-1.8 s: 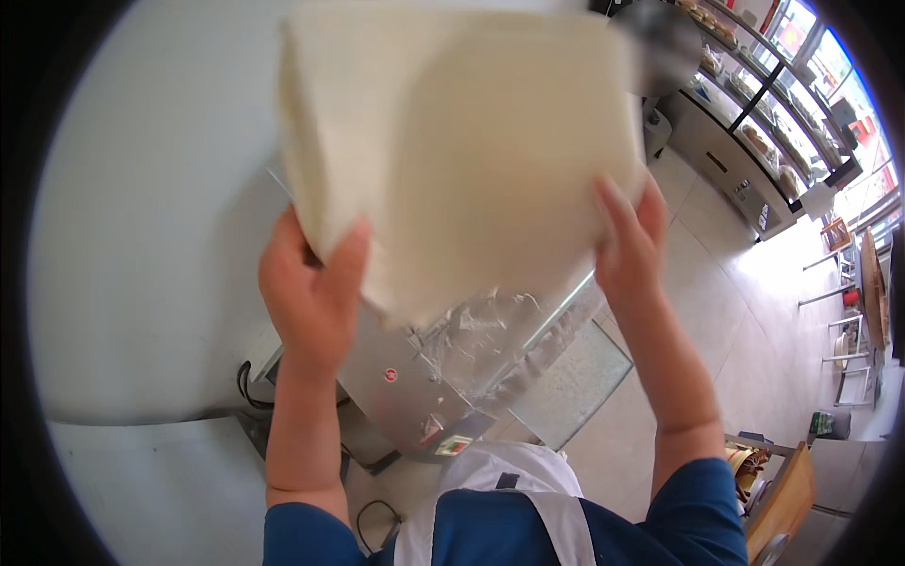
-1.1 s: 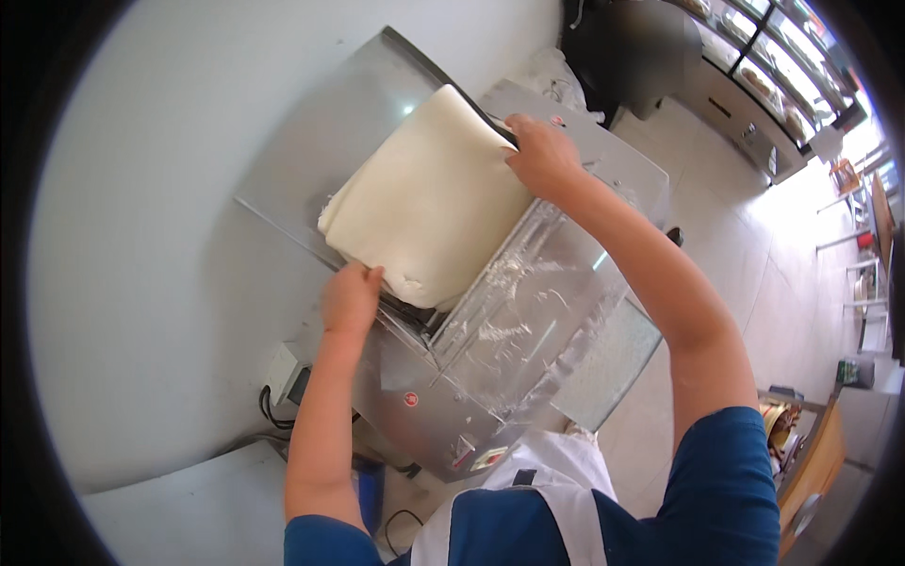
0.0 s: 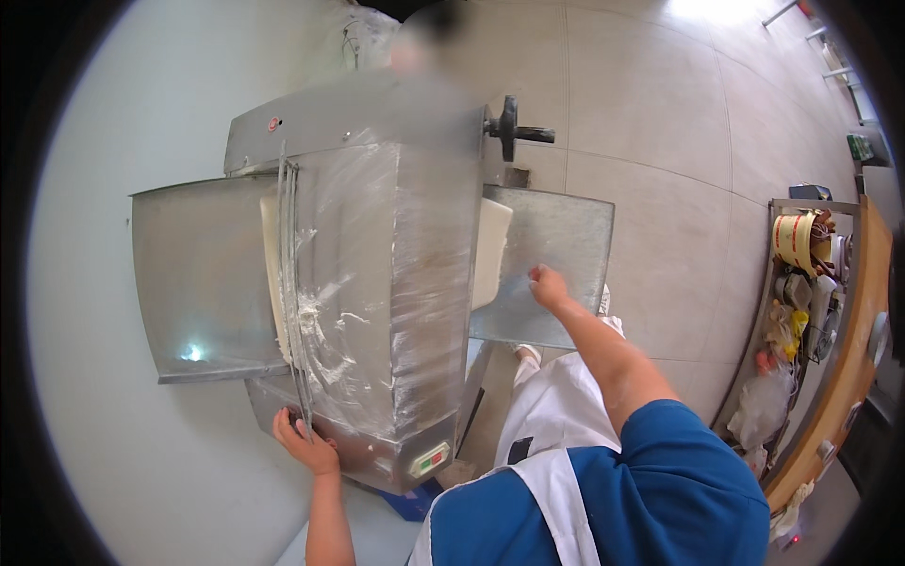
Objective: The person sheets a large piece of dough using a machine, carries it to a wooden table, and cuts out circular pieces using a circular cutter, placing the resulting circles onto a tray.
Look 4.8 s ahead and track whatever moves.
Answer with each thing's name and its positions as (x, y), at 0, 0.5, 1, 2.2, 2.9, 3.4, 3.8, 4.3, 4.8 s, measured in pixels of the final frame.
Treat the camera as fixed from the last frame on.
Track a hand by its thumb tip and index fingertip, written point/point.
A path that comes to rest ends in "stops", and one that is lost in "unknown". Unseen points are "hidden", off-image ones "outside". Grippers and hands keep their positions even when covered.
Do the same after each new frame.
large pale dough sheet: (489, 252) (508, 255) (537, 268) (540, 269) (544, 268) (543, 266) (546, 266) (543, 314) (176, 287)
left hand: (297, 423)/(285, 411) (297, 424)/(284, 412) (293, 428)/(279, 412) (294, 427)/(285, 415) (505, 328)/(487, 314) (476, 261)/(465, 273) (496, 266)/(488, 266) (481, 401)/(459, 388) (185, 380)/(179, 381)
right hand: (530, 283)/(533, 274) (523, 267)/(526, 264) (599, 294)/(596, 287) (550, 298)/(565, 281) (593, 281)/(598, 280) (584, 285)/(595, 278) (580, 280)/(582, 278) (629, 336)/(622, 290) (160, 226)/(167, 195)

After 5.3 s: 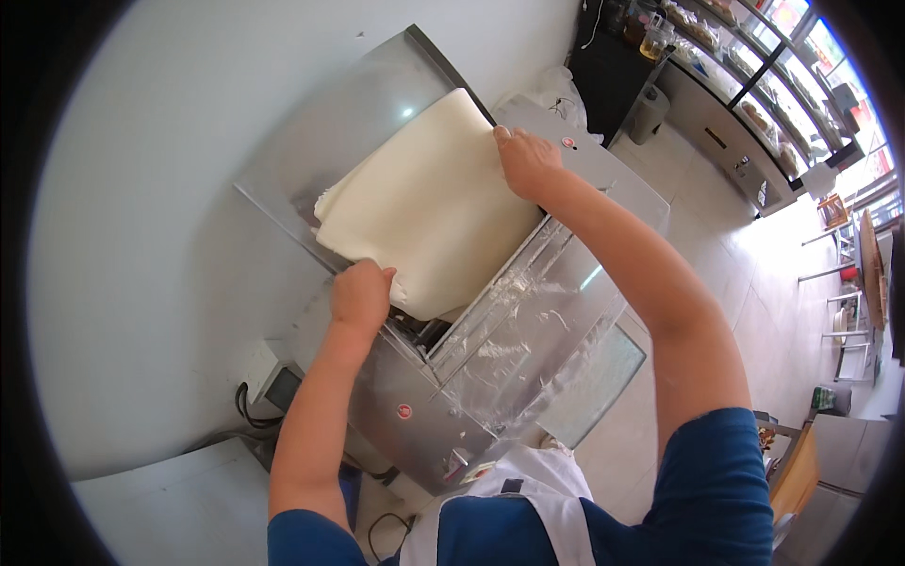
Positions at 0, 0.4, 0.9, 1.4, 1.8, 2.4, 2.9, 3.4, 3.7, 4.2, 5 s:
large pale dough sheet: (428, 208) (445, 218) (431, 223) (577, 336) (590, 354) (630, 381) (617, 371) (605, 367) (605, 367) (605, 367) (590, 372)
metal wire safety guard: (495, 290) (495, 290) (495, 290) (495, 290) (495, 290) (495, 290) (495, 290) (495, 290) (503, 265) (485, 248) (515, 256)
left hand: (394, 275)/(373, 282) (398, 304)/(381, 302) (364, 363)/(357, 341) (366, 369)/(357, 344) (344, 369)/(344, 341) (337, 360)/(333, 335) (356, 364)/(353, 341) (404, 392)/(404, 351) (434, 367)/(430, 352) (402, 319)/(397, 321) (469, 415)/(466, 391)
right hand: (505, 162)/(506, 141) (633, 318)/(642, 300) (567, 413)/(571, 407) (537, 349)/(540, 351) (572, 384)/(573, 377) (628, 441)/(627, 429) (600, 392)/(595, 380) (600, 397)/(602, 381) (495, 400)/(466, 366) (500, 290)/(541, 235) (617, 382)/(626, 371)

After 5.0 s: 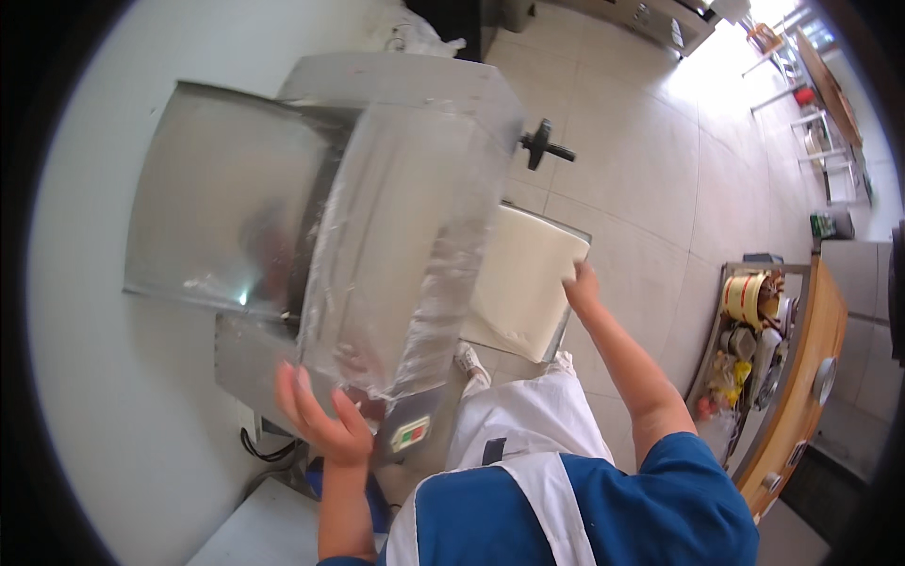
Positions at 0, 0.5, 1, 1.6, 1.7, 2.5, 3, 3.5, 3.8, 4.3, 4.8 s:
large pale dough sheet: (523, 280) (512, 283) (508, 285) (525, 280) (533, 274) (149, 202) (270, 205) (280, 214) (278, 224) (486, 251) (514, 258)
left hand: (340, 390)/(318, 370) (473, 304)/(446, 293) (442, 307)/(431, 310) (483, 272)/(466, 276) (501, 281)/(484, 282) (121, 301)/(96, 321) (254, 291)/(232, 294) (275, 329)/(265, 324) (293, 396)/(279, 379) (281, 405)/(267, 387) (279, 402)/(259, 384)
right hand: (560, 280)/(568, 263) (544, 304)/(550, 302) (545, 311)/(547, 304) (561, 292)/(564, 291) (566, 297)/(567, 294) (180, 98)/(206, 76) (304, 122)/(305, 104) (466, 205)/(463, 178) (530, 317)/(533, 311) (476, 289)/(487, 287) (514, 299)/(515, 296)

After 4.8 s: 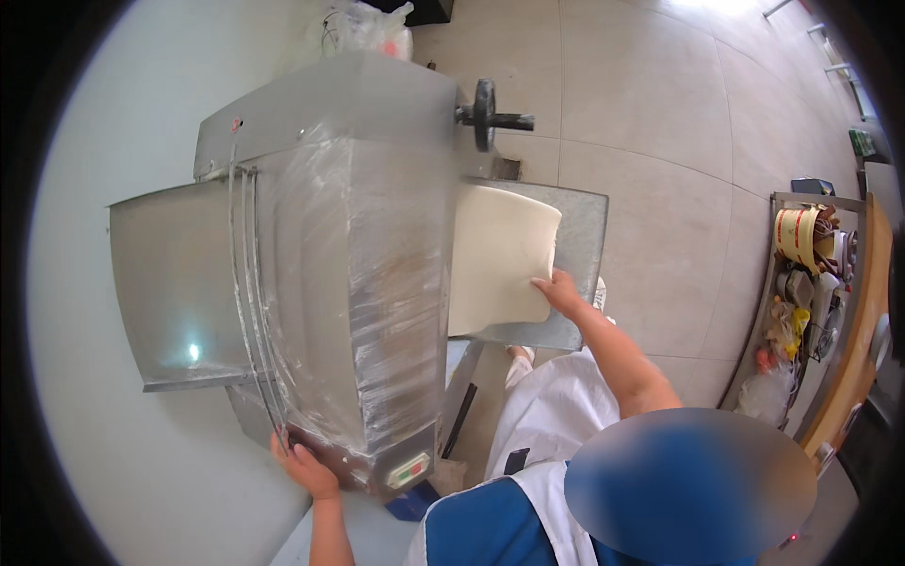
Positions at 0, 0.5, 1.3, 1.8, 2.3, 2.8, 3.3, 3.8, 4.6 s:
large pale dough sheet: (501, 259) (553, 263) (523, 257) (517, 264) (536, 261) (534, 261) (542, 256) (103, 453) (209, 296)
left hand: (295, 448)/(276, 433) (290, 443)/(278, 431) (295, 444)/(284, 429) (288, 463)/(290, 447) (498, 341)/(477, 330) (467, 283)/(446, 285) (510, 291)/(488, 290) (179, 480)/(171, 455) (250, 364)/(235, 368)
right hand: (532, 282)/(534, 276) (600, 299)/(593, 294) (465, 304)/(471, 292) (550, 287)/(558, 277) (583, 292)/(595, 280) (581, 283)/(593, 278) (583, 281)/(582, 275) (148, 409)/(124, 264) (246, 206)/(236, 161)

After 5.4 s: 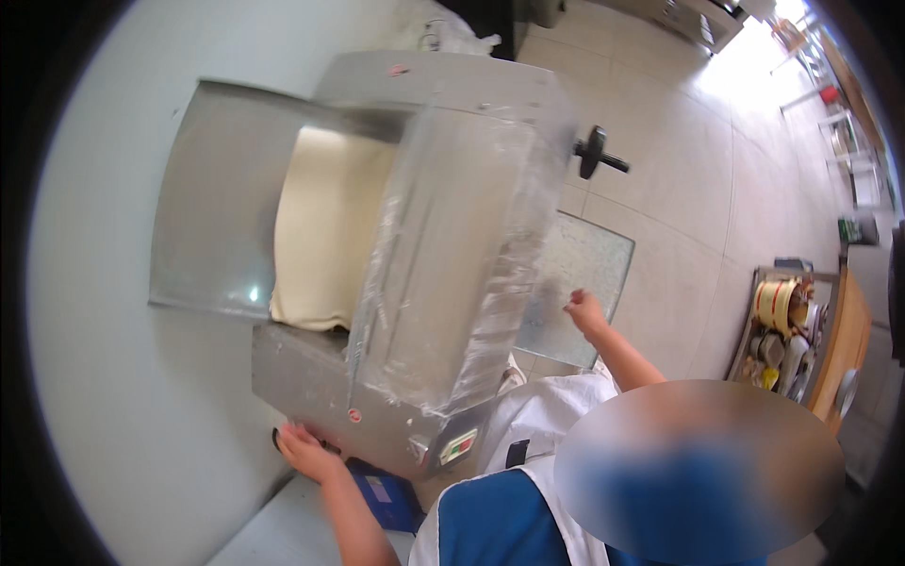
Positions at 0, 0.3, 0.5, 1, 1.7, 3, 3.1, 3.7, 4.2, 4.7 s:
large pale dough sheet: (328, 229) (328, 229) (538, 262) (569, 266) (647, 268) (793, 451) (806, 490) (797, 440) (786, 485) (803, 477)
left hand: (289, 427)/(296, 416) (440, 464)/(434, 455) (482, 449)/(479, 444) (558, 358)/(546, 333) (650, 349)/(648, 335) (446, 424)/(429, 423) (442, 415)/(422, 424) (632, 375)/(618, 370) (734, 376)/(718, 366) (783, 381)/(769, 372)
right hand: (564, 308)/(571, 295) (538, 312)/(544, 307) (521, 293)/(530, 291) (561, 307)/(558, 308) (616, 280)/(608, 283) (701, 335)/(703, 337) (718, 348)/(719, 351) (788, 470)/(790, 470) (790, 488)/(791, 485) (795, 488)/(795, 485)

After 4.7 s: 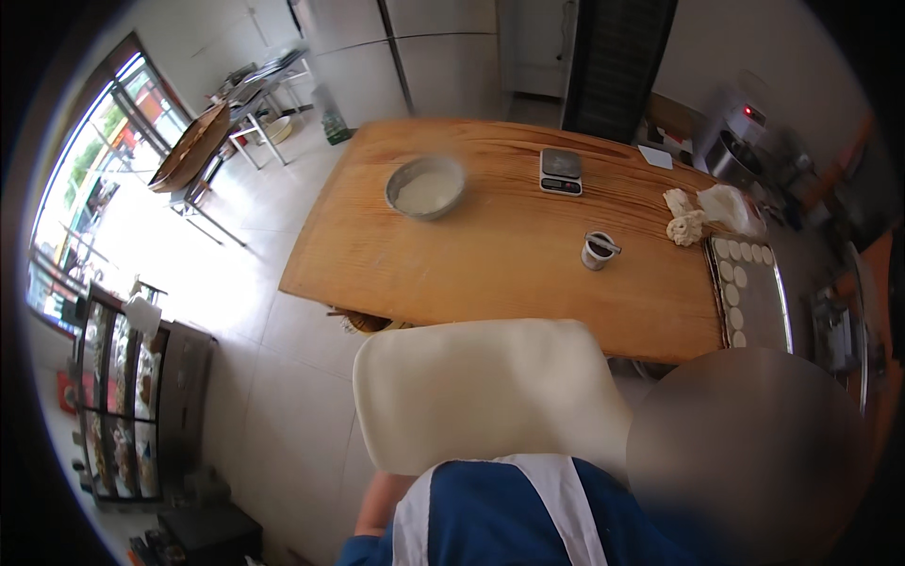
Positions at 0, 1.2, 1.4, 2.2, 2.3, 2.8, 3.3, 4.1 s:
large pale dough sheet: (495, 393) (575, 260) (569, 255) (541, 299) (541, 300) (540, 306) (538, 286) (538, 286)
left hand: (391, 437)/(396, 437) (506, 246)/(509, 251) (475, 215)/(486, 217) (433, 288)/(430, 287) (428, 294)/(426, 292) (434, 302)/(429, 300) (497, 275)/(489, 246) (406, 313)/(396, 288)
right hand: (531, 372)/(530, 366) (594, 248)/(593, 243) (599, 259)/(599, 253) (644, 284)/(655, 280) (651, 282)/(663, 274) (507, 278)/(528, 244) (599, 280)/(611, 254) (464, 302)/(467, 265)

